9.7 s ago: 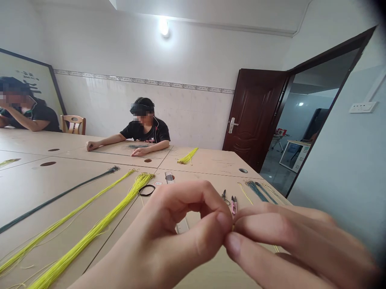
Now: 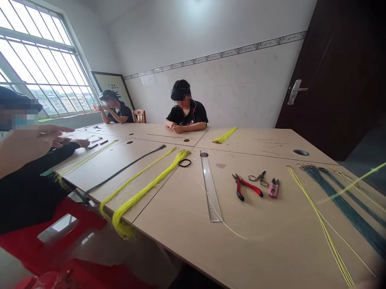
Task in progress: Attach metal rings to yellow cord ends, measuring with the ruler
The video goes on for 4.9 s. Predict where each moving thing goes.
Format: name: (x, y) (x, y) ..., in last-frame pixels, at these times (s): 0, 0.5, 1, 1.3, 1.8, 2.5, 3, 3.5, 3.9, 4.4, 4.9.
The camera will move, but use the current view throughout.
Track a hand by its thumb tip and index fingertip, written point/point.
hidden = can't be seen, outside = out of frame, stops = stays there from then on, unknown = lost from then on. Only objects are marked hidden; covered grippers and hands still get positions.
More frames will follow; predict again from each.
yellow cord with metal ring: hidden hidden (269, 121) (244, 147) (245, 139) (235, 148) (232, 151) (229, 156) (234, 157) (233, 154) (235, 156)

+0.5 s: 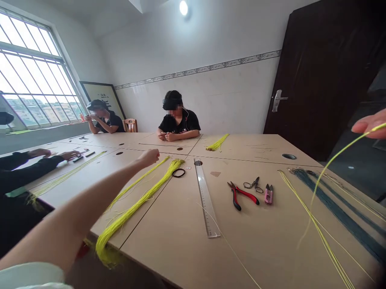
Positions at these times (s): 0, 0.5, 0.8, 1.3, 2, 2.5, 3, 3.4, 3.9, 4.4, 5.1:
yellow cord with metal ring: hidden (260, 133) (238, 158) (238, 153) (229, 162) (227, 166) (224, 174) (230, 174) (228, 172) (231, 173) (231, 173)
left hand: (165, 153)/(163, 154) (198, 146)/(196, 145) (228, 142)/(242, 150) (237, 151)/(239, 168) (227, 165)/(227, 177) (225, 165)/(220, 187) (223, 168)/(214, 191) (225, 170)/(219, 193) (222, 168)/(216, 191) (222, 170)/(217, 195) (221, 170)/(218, 195)

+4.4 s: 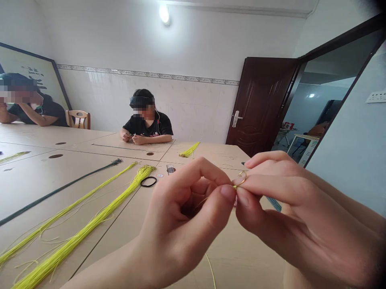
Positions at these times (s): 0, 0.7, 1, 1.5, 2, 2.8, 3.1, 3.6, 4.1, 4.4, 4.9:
yellow cord with metal ring: (235, 186) (235, 186) (234, 186) (204, 249) (201, 263) (213, 281) (215, 282) (214, 285) (215, 282) (221, 285) outside
clear plastic ruler: (171, 169) (171, 169) (171, 169) (171, 169) (171, 169) (171, 169) (171, 169) (171, 169) (178, 205) (180, 210) (186, 223)
left hand: (232, 184)/(227, 211) (230, 184)/(228, 211) (229, 186)/(226, 213) (192, 189)/(193, 200) (184, 193)/(184, 200) (200, 212)/(199, 217) (200, 213)/(198, 218) (183, 191)/(182, 195) (189, 201)/(188, 206) (193, 211)/(194, 213) (194, 213)/(194, 216)
right hand: (242, 196)/(237, 202) (239, 194)/(236, 202) (240, 189)/(243, 204) (198, 193)/(204, 200) (187, 194)/(189, 197) (203, 211)/(204, 216) (203, 212)/(203, 216) (206, 210)/(209, 196) (207, 211)/(208, 200) (208, 211)/(208, 200) (202, 213)/(203, 206)

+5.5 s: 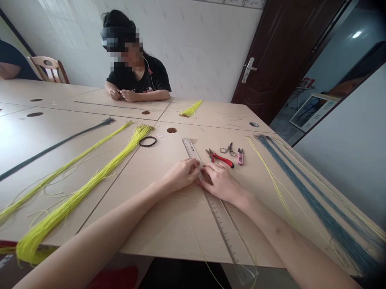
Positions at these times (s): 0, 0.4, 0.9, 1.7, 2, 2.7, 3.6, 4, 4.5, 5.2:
yellow cord with metal ring: (241, 239) (249, 239) (253, 230) (233, 210) (231, 206) (194, 231) (184, 231) (179, 230) (180, 229) (180, 225)
clear plastic ruler: (210, 197) (213, 197) (213, 188) (218, 191) (217, 186) (193, 194) (209, 155) (268, 138) (278, 167) (279, 173)
left hand: (197, 169)/(197, 173) (194, 161)/(196, 167) (193, 159)/(197, 160) (194, 157)/(197, 161) (196, 157)/(196, 164) (184, 152)/(184, 156) (174, 147)/(175, 150) (192, 155)/(192, 161) (193, 156)/(193, 163) (194, 157)/(193, 164)
right hand: (199, 180)/(201, 173) (201, 182)/(197, 173) (208, 180)/(206, 170) (213, 185)/(212, 173) (214, 177)/(212, 169) (193, 199)/(190, 201) (195, 180)/(192, 183) (202, 181)/(206, 170) (220, 169)/(227, 164) (223, 164)/(223, 158)

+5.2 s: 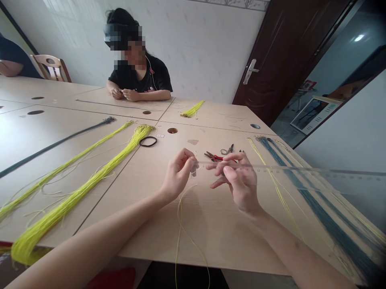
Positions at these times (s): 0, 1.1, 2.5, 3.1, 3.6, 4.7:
clear plastic ruler: (283, 177) (282, 174) (282, 174) (264, 144) (202, 180) (203, 181)
right hand: (225, 166)/(225, 161) (224, 173)/(221, 165) (230, 173)/(226, 168) (219, 165)/(210, 186) (202, 186)/(205, 195) (206, 182)/(215, 193)

